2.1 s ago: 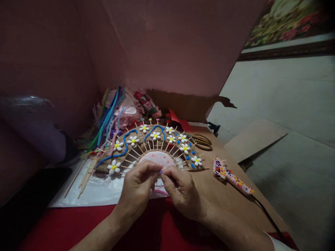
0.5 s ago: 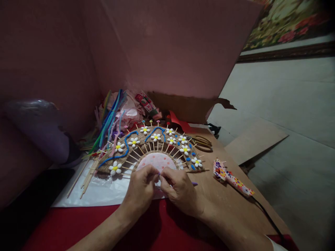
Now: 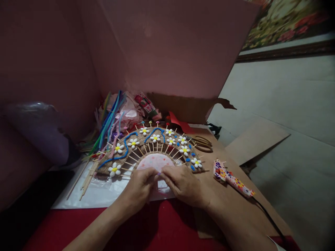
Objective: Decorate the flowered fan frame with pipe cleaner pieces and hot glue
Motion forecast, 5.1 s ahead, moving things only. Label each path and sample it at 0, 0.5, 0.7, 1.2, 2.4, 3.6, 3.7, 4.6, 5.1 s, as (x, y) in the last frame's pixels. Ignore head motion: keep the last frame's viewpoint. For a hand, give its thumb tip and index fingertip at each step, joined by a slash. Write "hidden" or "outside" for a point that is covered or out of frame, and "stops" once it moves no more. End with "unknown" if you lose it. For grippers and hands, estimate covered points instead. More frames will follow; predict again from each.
left hand: (161, 174)/(157, 187) (163, 175)/(160, 190) (164, 176)/(160, 188) (165, 179)/(162, 191) (164, 178)/(160, 191) (163, 176)/(163, 188) stops
right hand: (162, 176)/(164, 180) (163, 178)/(167, 185) (164, 178)/(167, 184) (165, 178)/(169, 187) stops

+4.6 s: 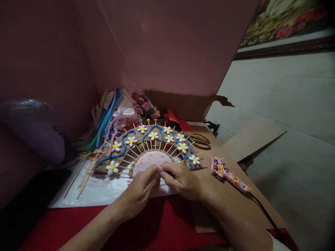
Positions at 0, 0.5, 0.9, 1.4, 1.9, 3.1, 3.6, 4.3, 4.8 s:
purple pipe cleaner: (161, 169) (159, 170) (159, 171) (159, 165) (156, 169) (158, 164) (163, 141) (154, 139) (166, 139)
brass-handled scissors: (198, 141) (198, 141) (198, 141) (198, 141) (198, 141) (198, 141) (192, 139) (238, 135) (181, 175)
left hand: (160, 174)/(159, 185) (161, 173)/(159, 185) (159, 175)/(158, 186) (156, 166)/(158, 174) (157, 166)/(156, 170) (154, 166)/(151, 164) (146, 161)/(142, 155) (143, 157)/(137, 155) (150, 164)/(146, 161)
right hand: (162, 173)/(167, 181) (162, 173)/(168, 182) (163, 174)/(166, 181) (162, 168)/(166, 176) (159, 173)/(158, 178) (168, 170)/(160, 164) (194, 141)/(196, 138) (232, 143)/(230, 132) (179, 194)/(179, 175)

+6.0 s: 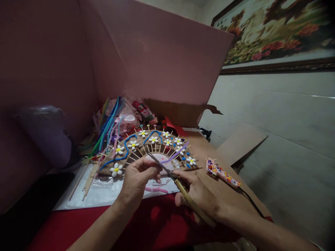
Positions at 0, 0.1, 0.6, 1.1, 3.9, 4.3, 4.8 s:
purple pipe cleaner: (175, 155) (173, 153) (164, 151) (163, 155) (174, 179) (161, 179) (165, 183)
small purple pipe cleaner coil: hidden hidden hidden hidden (156, 164) (145, 155) (162, 168)
brass-handled scissors: (176, 181) (176, 181) (179, 183) (181, 185) (193, 143) stops
left hand: (161, 167)/(157, 167) (161, 167)/(158, 167) (163, 169)/(158, 170) (163, 171)/(159, 172) (157, 161)/(154, 158) (146, 154)/(143, 150) (164, 169)/(162, 165)
right hand: (172, 202)/(167, 182) (173, 202)/(166, 181) (175, 204)/(171, 183) (178, 206)/(172, 185) (178, 184)/(179, 186) (171, 177)/(169, 180) unknown

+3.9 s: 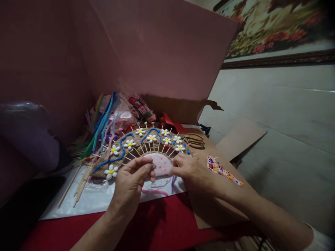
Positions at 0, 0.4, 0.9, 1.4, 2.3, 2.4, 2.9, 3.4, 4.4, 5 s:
purple pipe cleaner: (173, 181) (160, 181) (164, 191) stops
small purple pipe cleaner coil: (154, 166) (142, 156) (160, 170) hidden hidden hidden (148, 152) (157, 162) stops
left hand: (154, 163)/(152, 159) (143, 156)/(139, 152) (163, 171)/(160, 167) (134, 150)/(132, 154) (90, 149)/(89, 152) (84, 157)/(87, 158) (151, 151)/(149, 150) (160, 161)/(157, 162) (160, 166)/(158, 169) (157, 166)/(157, 169)
right hand: (178, 186)/(179, 188) (170, 178)/(168, 182) unknown

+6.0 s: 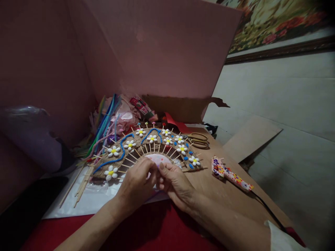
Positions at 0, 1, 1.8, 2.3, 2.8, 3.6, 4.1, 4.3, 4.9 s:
small purple pipe cleaner coil: (158, 167) hidden (153, 162) (155, 161) (153, 159) (159, 167) stops
floral hot glue gun: (229, 175) (229, 175) (229, 175) (228, 171) (230, 168) (200, 178) (192, 178) stops
left hand: (154, 169)/(156, 175) (155, 174)/(156, 178) (155, 162)/(152, 167) (156, 162)/(153, 163) (155, 162)/(152, 162) (160, 169)/(157, 168) (159, 169)/(159, 168) stops
right hand: (160, 163)/(158, 171) (157, 163)/(160, 175) (174, 153)/(170, 159) (229, 173)/(221, 162) (229, 170)/(224, 163) (195, 198)/(203, 209) (182, 189)/(200, 215) stops

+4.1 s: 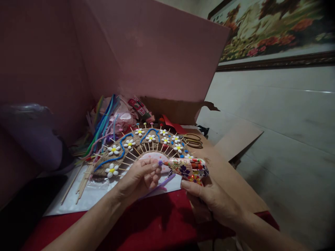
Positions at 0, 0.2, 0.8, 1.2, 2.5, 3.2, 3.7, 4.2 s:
floral hot glue gun: (191, 170) (190, 170) (190, 170) (190, 170) (190, 169) (189, 168) (203, 158) (188, 165)
right hand: (182, 180)/(197, 202) (181, 181)/(197, 201) (181, 180)/(196, 202) (180, 180)/(193, 198) (180, 178)/(180, 187) (179, 178)/(175, 174) (188, 168)/(199, 187) (179, 175)/(183, 181)

